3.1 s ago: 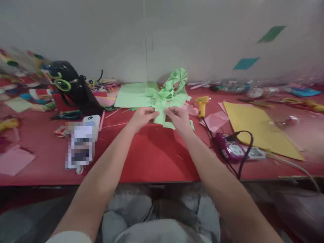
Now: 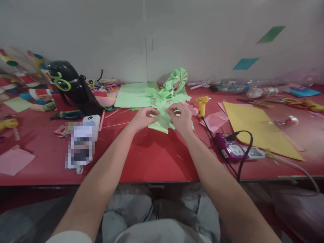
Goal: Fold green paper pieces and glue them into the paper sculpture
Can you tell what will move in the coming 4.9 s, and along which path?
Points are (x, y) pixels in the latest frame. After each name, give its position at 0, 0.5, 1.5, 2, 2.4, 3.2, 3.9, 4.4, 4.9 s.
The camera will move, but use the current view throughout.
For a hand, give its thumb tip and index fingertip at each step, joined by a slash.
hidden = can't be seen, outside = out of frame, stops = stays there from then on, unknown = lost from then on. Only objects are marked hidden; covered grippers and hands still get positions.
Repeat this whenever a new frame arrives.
folded light green paper piece: (161, 119) (161, 117) (161, 118) (157, 114) (158, 113) (162, 125) (162, 120) (164, 113) (162, 117)
left hand: (159, 119)/(159, 115) (158, 116)/(157, 110) (160, 107)/(158, 108) (154, 105)/(152, 105) (152, 105)/(151, 103) (158, 119)/(161, 113) (158, 117)/(160, 115) (159, 117)/(157, 115) (160, 116)/(160, 113)
right hand: (168, 109)/(169, 111) (168, 109)/(168, 111) (157, 116)/(161, 117) (157, 116)/(159, 117) (161, 112)/(164, 111) (161, 116)/(156, 116) (165, 114)/(159, 109) (168, 110)/(177, 107) (163, 113)/(163, 113)

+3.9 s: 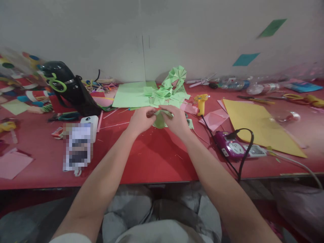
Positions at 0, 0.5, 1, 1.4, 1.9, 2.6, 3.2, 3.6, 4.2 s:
folded light green paper piece: (160, 119) (162, 112) (160, 116) (161, 116) (161, 116) (159, 115) (159, 112) stops
left hand: (156, 117)/(159, 115) (157, 116)/(156, 114) (158, 116)/(159, 113) (160, 111)/(160, 113) (159, 111)/(158, 113) (158, 107)/(156, 111) (155, 105)/(154, 108) (152, 105)/(152, 108) (158, 109)/(154, 106)
right hand: (164, 113)/(157, 109) (166, 109)/(175, 106) (162, 112)/(161, 112) (163, 111)/(161, 112) (163, 112)/(159, 111) (159, 113)/(154, 113) (161, 108)/(167, 105) (159, 111)/(161, 109) (158, 112)/(161, 110)

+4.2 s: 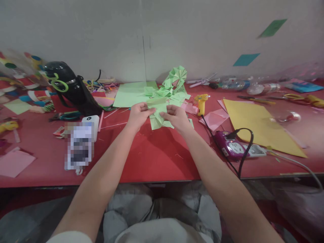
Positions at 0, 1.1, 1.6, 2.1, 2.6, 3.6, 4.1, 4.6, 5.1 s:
folded light green paper piece: (157, 113) (155, 111) (154, 110) (152, 105) (159, 105) (156, 118) (151, 118) (157, 120) (159, 118)
left hand: (159, 109)/(155, 106) (153, 108)/(150, 104) (150, 106)/(141, 105) (148, 106)/(142, 104) (147, 108)/(150, 108) (159, 110)/(156, 112) (153, 108)/(154, 109) (160, 114)/(158, 109) (161, 113)/(159, 112)
right hand: (159, 112)/(162, 110) (158, 114)/(162, 110) (159, 113)/(163, 108) (160, 112)/(159, 108) (165, 106)/(165, 110) (163, 111)/(158, 105) (159, 113)/(153, 112) (160, 112)/(160, 111) (161, 110)/(165, 112)

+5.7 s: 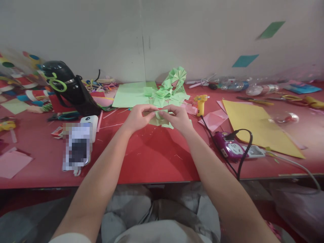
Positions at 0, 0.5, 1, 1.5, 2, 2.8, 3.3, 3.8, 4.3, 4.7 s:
right hand: (159, 112)/(161, 113) (158, 113)/(160, 114) (161, 111)/(162, 114) (158, 114)/(161, 105) (157, 115)/(158, 114) (159, 112)/(163, 105) (162, 108)/(163, 111) (163, 107)/(164, 109) (158, 117)/(157, 115) (157, 117)/(158, 118)

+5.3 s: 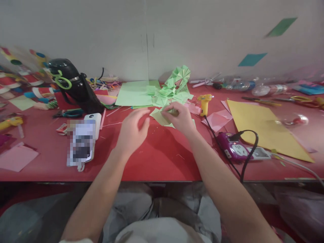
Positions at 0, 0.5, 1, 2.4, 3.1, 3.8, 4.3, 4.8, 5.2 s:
left hand: (147, 119)/(150, 112) (90, 173)/(76, 157) (91, 172)/(81, 154) (161, 109)/(161, 110) (161, 113)/(163, 108) (162, 111)/(161, 109) (163, 112)/(164, 112) (158, 108)/(157, 107) (162, 111)/(161, 107)
right hand: (164, 112)/(164, 114) (163, 112)/(164, 113) (163, 112)/(164, 113) (160, 114)/(161, 114) (162, 113)/(162, 113) (162, 111)/(163, 112) (166, 107)/(166, 110) (166, 107)/(165, 110) (170, 101)/(170, 104)

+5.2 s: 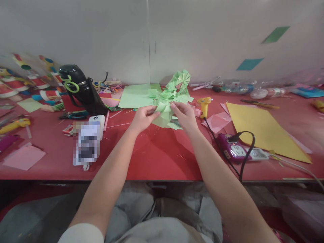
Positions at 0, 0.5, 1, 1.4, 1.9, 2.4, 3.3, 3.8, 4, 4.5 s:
folded light green paper piece: (163, 113) (165, 113) (163, 117) (156, 129) (158, 131) (158, 112) (157, 115) stops
left hand: (163, 113)/(163, 109) (165, 117)/(167, 112) (160, 115)/(161, 109) (164, 121)/(159, 123) (165, 128)/(164, 118) (160, 110)/(153, 107) (153, 103)/(151, 103) (158, 107)/(152, 102) (157, 107)/(152, 103) (155, 110)/(150, 106)
right hand: (172, 104)/(171, 107) (171, 105)/(172, 111) (166, 118)/(169, 118) (164, 120)/(165, 119) (162, 117)/(164, 115) (163, 112)/(165, 110) (159, 117)/(168, 123) (160, 117)/(167, 122) stops

